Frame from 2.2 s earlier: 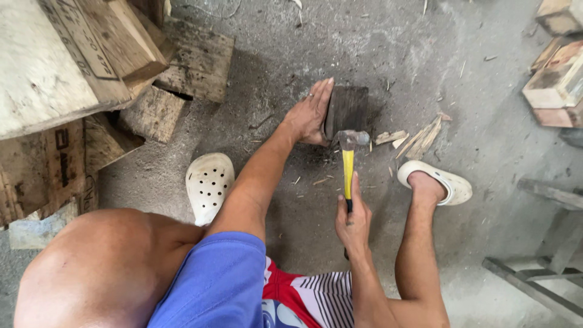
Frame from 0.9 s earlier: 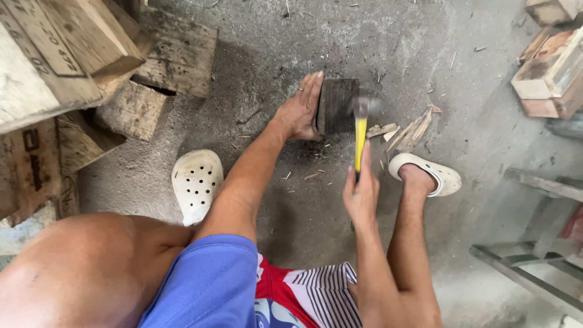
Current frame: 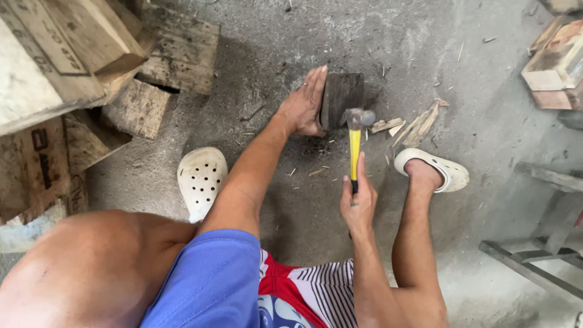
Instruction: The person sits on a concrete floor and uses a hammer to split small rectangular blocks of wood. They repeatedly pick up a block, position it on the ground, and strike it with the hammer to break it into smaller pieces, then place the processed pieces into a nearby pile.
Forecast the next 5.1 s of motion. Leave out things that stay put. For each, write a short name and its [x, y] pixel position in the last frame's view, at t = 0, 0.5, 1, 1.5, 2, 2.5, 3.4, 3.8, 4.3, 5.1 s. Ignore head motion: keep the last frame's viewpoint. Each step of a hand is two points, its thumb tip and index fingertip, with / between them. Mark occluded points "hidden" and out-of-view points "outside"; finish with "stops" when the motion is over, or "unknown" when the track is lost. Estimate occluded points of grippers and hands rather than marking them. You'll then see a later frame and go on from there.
yellow-handled claw hammer: [354, 150] [359, 156] [360, 158] [363, 104] [361, 130] [363, 155] [407, 213] [377, 195] [359, 188] [337, 168]
dark weathered wood block: [343, 99] [338, 103] [344, 104] [346, 107] [344, 110] [341, 108] [328, 121] [426, 65] [313, 116] [306, 111]
left hand: [320, 135]/[321, 69] [319, 136]/[321, 70] [321, 138]/[320, 74] [320, 143]/[321, 79] [319, 141]/[331, 77] [316, 141]/[322, 73] [289, 143]/[332, 84] [348, 108]/[410, 39] [294, 94]/[293, 67] [284, 135]/[306, 68]
right hand: [347, 177]/[364, 153] [353, 177]/[371, 149] [348, 187]/[367, 163] [351, 148]/[372, 123] [351, 166]/[373, 142] [353, 179]/[378, 159] [380, 213]/[395, 206] [361, 200]/[368, 191] [345, 191]/[350, 187] [316, 178]/[330, 170]

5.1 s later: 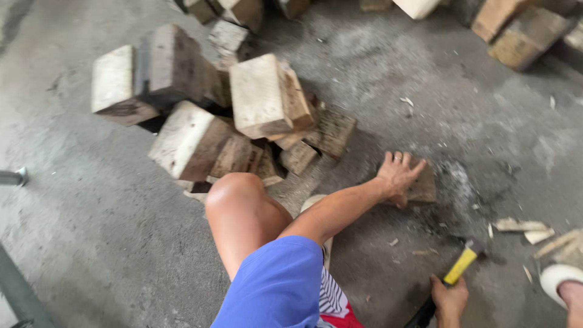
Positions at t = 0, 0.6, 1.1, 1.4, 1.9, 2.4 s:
yellow-handled claw hammer: [458, 269] [464, 268] [460, 281] [457, 276] [458, 275] [450, 278]
dark weathered wood block: [418, 183] [323, 68] [264, 83] [224, 72] [252, 98] [254, 82]
left hand: [398, 206]/[423, 157] [304, 127]/[329, 25] [241, 130]/[254, 42] [270, 139]/[290, 79] [260, 89]/[263, 67] [339, 111]/[361, 90]
right hand: [431, 272]/[449, 271] [431, 270]/[450, 269] [431, 281]/[453, 279] [432, 283]/[465, 278] [435, 283]/[461, 279] [429, 287]/[457, 281]

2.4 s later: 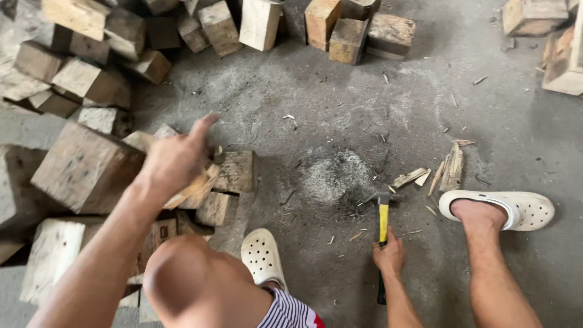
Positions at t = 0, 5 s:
left hand: [198, 151]/[208, 123] [272, 65]/[260, 29]
right hand: [373, 243]/[389, 225] [373, 220]/[393, 207]

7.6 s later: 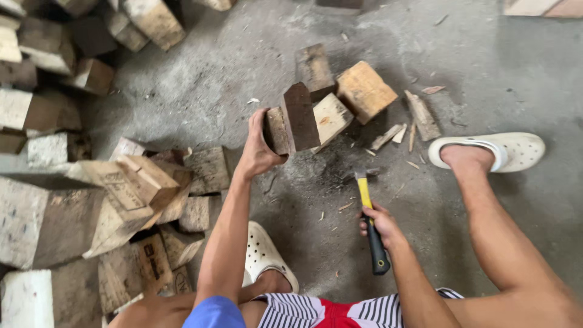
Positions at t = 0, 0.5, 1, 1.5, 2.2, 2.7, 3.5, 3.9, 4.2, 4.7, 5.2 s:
yellow-handled claw hammer: [367, 202] [360, 200] [363, 200] [365, 203] [365, 197] [364, 202] [363, 201] [362, 199] [363, 185] [341, 171] [342, 165]
wood block with thin brown board attached: [291, 124] [326, 120] [312, 107] [321, 124] [319, 114] [299, 138] [306, 136] [290, 135] [290, 131] [297, 130] [298, 129]
left hand: [285, 159]/[265, 109] [307, 180]/[300, 92] [304, 154]/[282, 92] [301, 146]/[310, 97] [301, 139]/[308, 88] [309, 108]/[291, 120] [294, 156]/[289, 105] [301, 171]/[261, 131] [300, 150]/[273, 105] [307, 155]/[289, 103] [307, 154]/[288, 101]
right hand: [363, 208]/[360, 204] [357, 208]/[356, 201] [360, 209]/[361, 201] [359, 211]/[357, 206] [360, 207]/[360, 205] [358, 211]/[357, 205] [358, 217]/[369, 202] [358, 214]/[366, 203] [358, 198]/[357, 199] [336, 177]/[340, 173] [338, 175]/[338, 177]

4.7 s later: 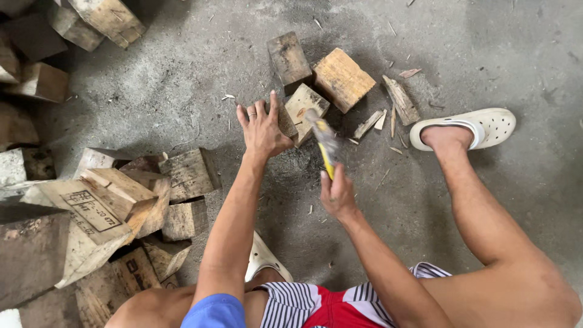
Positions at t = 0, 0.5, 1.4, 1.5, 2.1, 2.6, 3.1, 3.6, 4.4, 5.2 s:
yellow-handled claw hammer: [328, 162] [328, 156] [345, 176] [345, 177] [372, 131] [325, 135] [339, 132] [331, 135] [367, 122] [340, 111]
wood block with thin brown board attached: [281, 121] [281, 120] [289, 113] [289, 111] [291, 110] [284, 107] [288, 107] [288, 106] stops
left hand: [292, 147]/[270, 92] [292, 146]/[269, 91] [309, 138]/[259, 108] [310, 135]/[267, 105] [315, 126]/[268, 115] [313, 123]/[269, 112] stops
right hand: [324, 169]/[327, 164] [325, 166]/[325, 168] [339, 183]/[339, 191] [341, 185]/[341, 191] [357, 144]/[349, 142] [322, 151]/[317, 155] [325, 146]/[321, 149] [319, 148]/[318, 149] [350, 147]/[348, 141] [327, 128]/[333, 124]

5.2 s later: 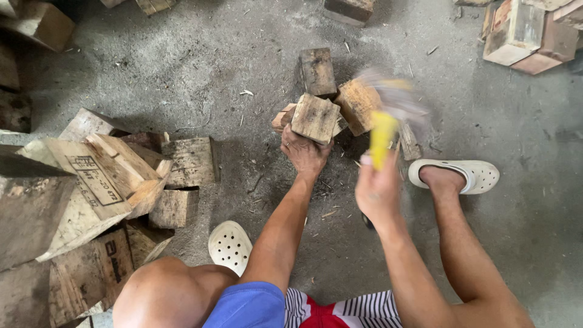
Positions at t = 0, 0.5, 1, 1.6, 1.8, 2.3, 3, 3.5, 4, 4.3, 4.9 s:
yellow-handled claw hammer: [381, 141] [433, 159] [398, 145] [346, 148] [366, 138] [373, 139] [425, 219] [481, 243] [527, 240] [350, 161] [366, 211]
wood block with thin brown board attached: [314, 118] [314, 118] [315, 118] [315, 117] [314, 114] [317, 113] [318, 109] [318, 107] [316, 112] [319, 120] [336, 124]
left hand: [332, 139]/[290, 125] [333, 138]/[289, 124] [332, 139]/[290, 123] [332, 137]/[290, 122] [333, 137]/[290, 119] [332, 138]/[289, 119] [333, 134]/[291, 114] [331, 130]/[289, 110] [330, 137]/[291, 112] [328, 136]/[291, 114] [353, 132]/[314, 81]
right hand: [364, 155]/[370, 152] [394, 165]/[397, 161] [377, 159]/[381, 151] [347, 159]/[355, 156] [360, 160]/[362, 158] [360, 160]/[363, 160] [375, 188]/[378, 182] [395, 183]/[391, 177] [438, 197]/[426, 185] [340, 172]/[347, 174] [359, 231]/[364, 227]

